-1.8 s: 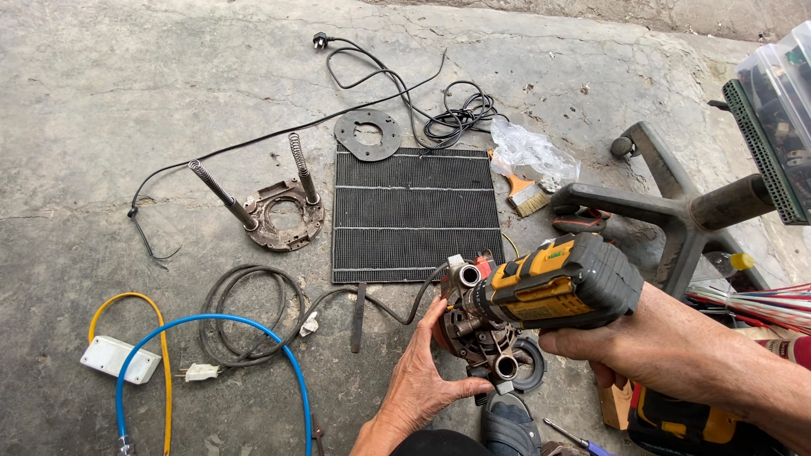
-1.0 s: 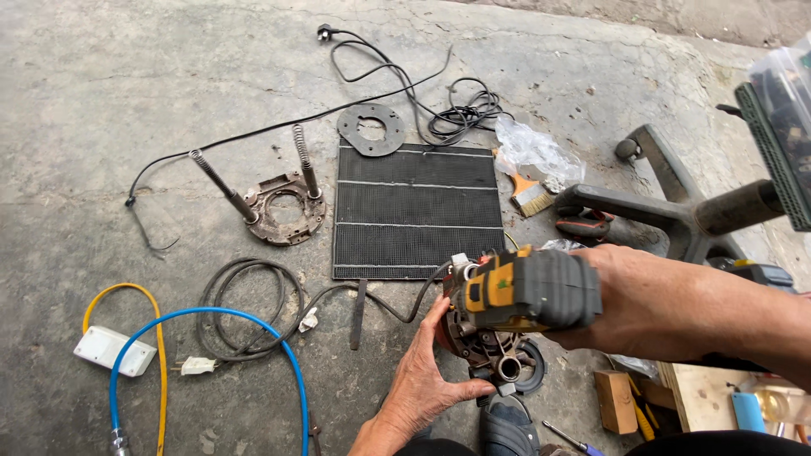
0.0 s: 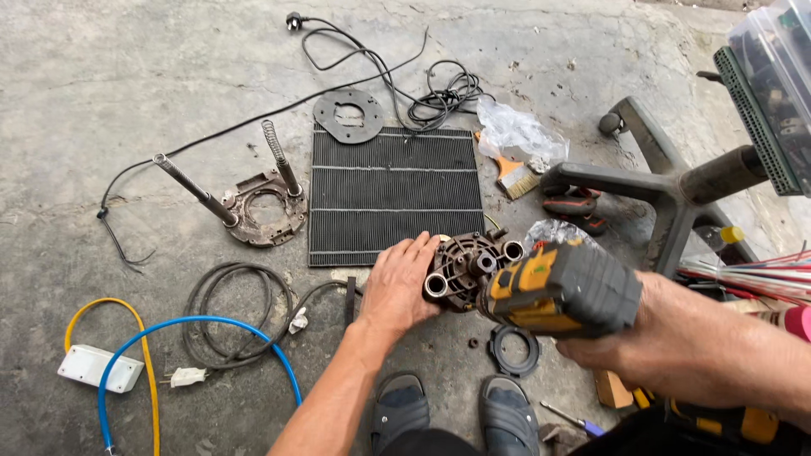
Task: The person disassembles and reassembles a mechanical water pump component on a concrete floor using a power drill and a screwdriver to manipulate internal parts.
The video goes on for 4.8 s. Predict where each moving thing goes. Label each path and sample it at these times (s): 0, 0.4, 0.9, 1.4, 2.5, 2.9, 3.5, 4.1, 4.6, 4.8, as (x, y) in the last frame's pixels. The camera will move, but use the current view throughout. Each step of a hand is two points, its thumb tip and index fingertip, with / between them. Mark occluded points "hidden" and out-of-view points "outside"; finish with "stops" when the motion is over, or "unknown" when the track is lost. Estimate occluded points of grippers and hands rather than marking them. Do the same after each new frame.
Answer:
yellow and black cordless drill: (560, 291) (568, 299) (566, 308) (560, 292) (557, 301) (560, 302) (563, 303) (566, 302) (568, 301) (571, 297)
right hand: (570, 348)/(553, 337) (547, 361)/(576, 380) (546, 361)/(530, 331) (551, 354)/(525, 319) (550, 360)/(525, 331) (554, 361)/(527, 333) (555, 362)/(531, 338) (559, 364)/(531, 334) (558, 365)/(534, 333) (571, 365)/(547, 324)

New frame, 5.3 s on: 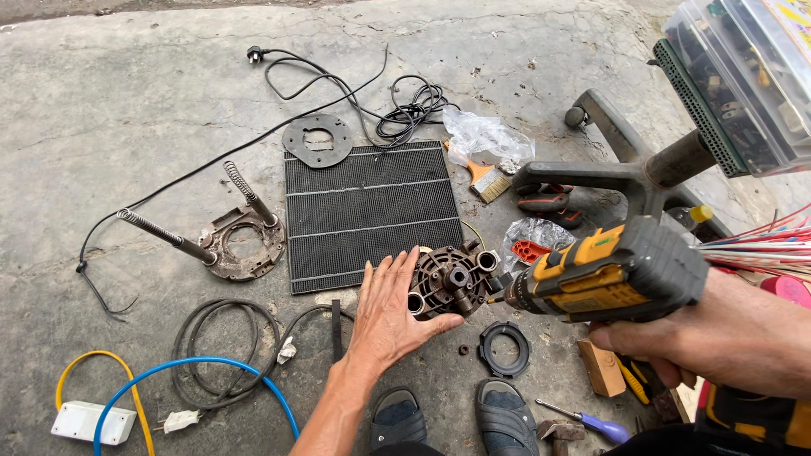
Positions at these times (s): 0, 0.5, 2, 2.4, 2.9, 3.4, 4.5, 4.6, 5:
yellow and black cordless drill: (608, 275) (591, 281) (591, 281) (596, 270) (604, 281) (589, 276) stops
left hand: (461, 324)/(416, 248) (457, 320)/(418, 250) (437, 290)/(412, 251) (437, 291)/(411, 251) (437, 291)/(412, 249) (436, 290)/(414, 250) (434, 291)/(412, 256) (417, 277)/(410, 249) (424, 267)/(415, 263)
right hand: (594, 340)/(604, 343) (584, 341)/(579, 336) (548, 334)/(553, 327) (547, 317)/(562, 343) (552, 327)/(589, 366) (541, 327)/(582, 364) (554, 337)/(550, 338) (555, 338)/(568, 352) (555, 338)/(581, 351)

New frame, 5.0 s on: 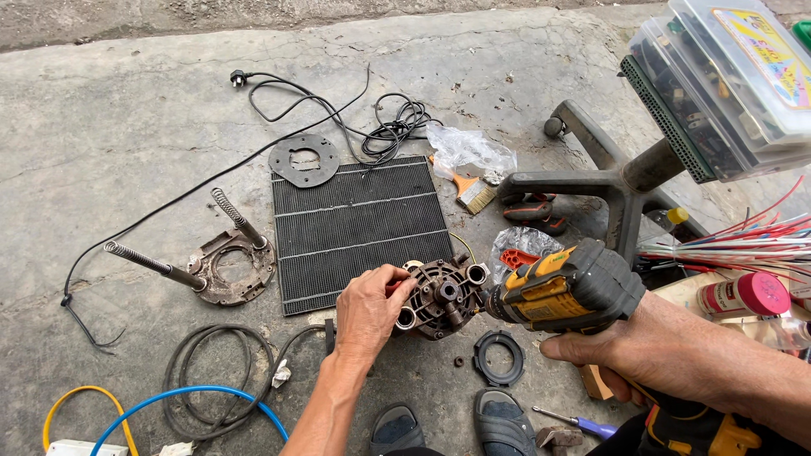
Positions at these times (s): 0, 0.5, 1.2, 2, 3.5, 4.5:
yellow and black cordless drill: (568, 289) (570, 293) (574, 289) (548, 221) (517, 214) (513, 214)
left hand: (415, 284)/(406, 280) (419, 282)/(404, 277) (423, 280)/(410, 274) (432, 269)/(437, 259) stops
right hand: (545, 351)/(570, 362) (544, 352)/(575, 370) (550, 355)/(555, 360) (517, 286)/(508, 279) (503, 279)/(510, 277) (498, 278)/(513, 281)

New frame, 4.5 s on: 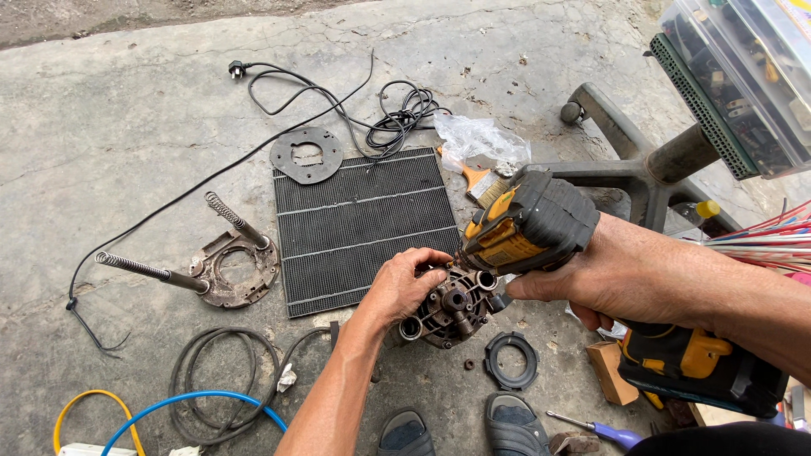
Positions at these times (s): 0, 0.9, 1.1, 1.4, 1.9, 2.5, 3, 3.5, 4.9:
yellow and black cordless drill: (532, 228) (538, 231) (541, 231) (552, 236) (562, 242) (606, 399) (593, 384) (609, 404) (609, 404)
round metal pump motor housing: (447, 307) (448, 307) (449, 307) (451, 307) (451, 307) (463, 307) stops
left hand: (443, 275)/(451, 262) (450, 271)/(451, 264) (453, 270)/(450, 265) (453, 272)/(452, 264) (450, 271)/(452, 262) (439, 290)/(433, 277) (454, 351)/(454, 336) (449, 340)/(433, 322) (451, 268)/(450, 257)
right hand: (514, 293)/(531, 296) (515, 296)/(537, 300) (517, 298)/(529, 297) (521, 303)/(521, 296) (534, 309)/(527, 288) (601, 428)/(617, 359) (569, 388)/(567, 359) (485, 330)/(487, 316) (483, 328)/(491, 322)

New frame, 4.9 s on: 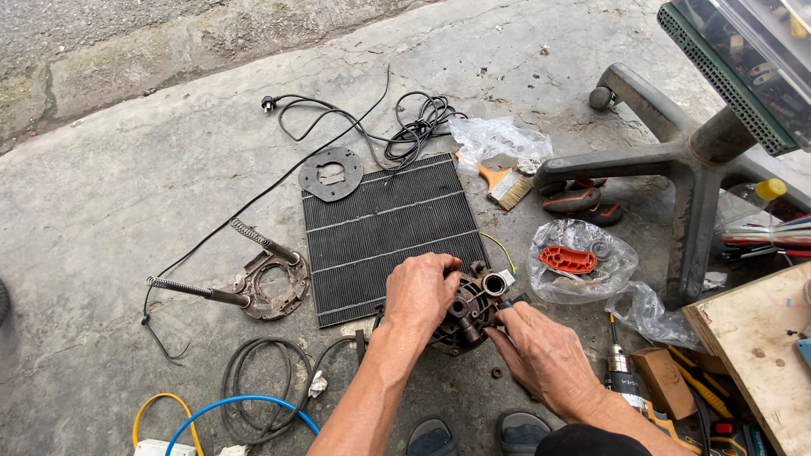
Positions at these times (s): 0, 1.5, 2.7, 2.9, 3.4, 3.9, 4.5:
round metal pump motor housing: (461, 313) (461, 310) (467, 322) (471, 314) (471, 301) (470, 293) (471, 300)
wooden-handled hammer: hidden hidden outside (618, 385) (546, 350) (544, 341) (563, 344)
left hand: (457, 274)/(457, 263) (455, 362)/(411, 283) (461, 355)/(411, 278) (481, 360)/(433, 271) (472, 355)/(431, 264) (471, 351)/(438, 265) (471, 352)/(439, 264)
right hand: (492, 334)/(500, 327) (546, 283)/(529, 288) outside (603, 367)/(601, 396) (525, 295)/(520, 316) (524, 299)/(525, 321) (534, 294)/(532, 310)

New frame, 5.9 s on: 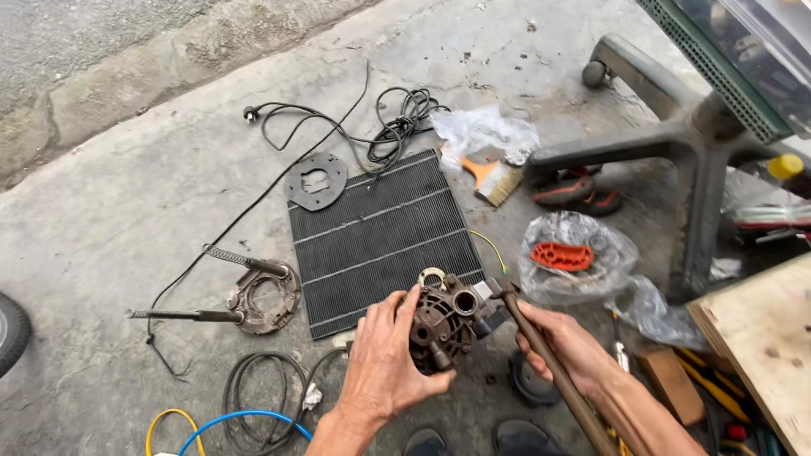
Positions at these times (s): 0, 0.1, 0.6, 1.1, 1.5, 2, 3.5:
round metal pump motor housing: (438, 328) (443, 332) (429, 335) (417, 335) (421, 334) (419, 337) (426, 335)
wooden-handled hammer: (542, 355) (548, 364) hidden hidden hidden (530, 439) (530, 439)
left hand: (451, 381)/(421, 290) (452, 377)/(418, 287) (428, 392)/(375, 321) (452, 363)/(403, 306) (454, 365)/(405, 305) (446, 375)/(406, 307) (439, 355)/(414, 313)
right hand: (522, 310)/(521, 331) (523, 312)/(514, 322) (495, 319)/(493, 306) (413, 328)/(445, 322) (413, 336)/(450, 323) (410, 344)/(432, 316) (458, 327)/(451, 314)

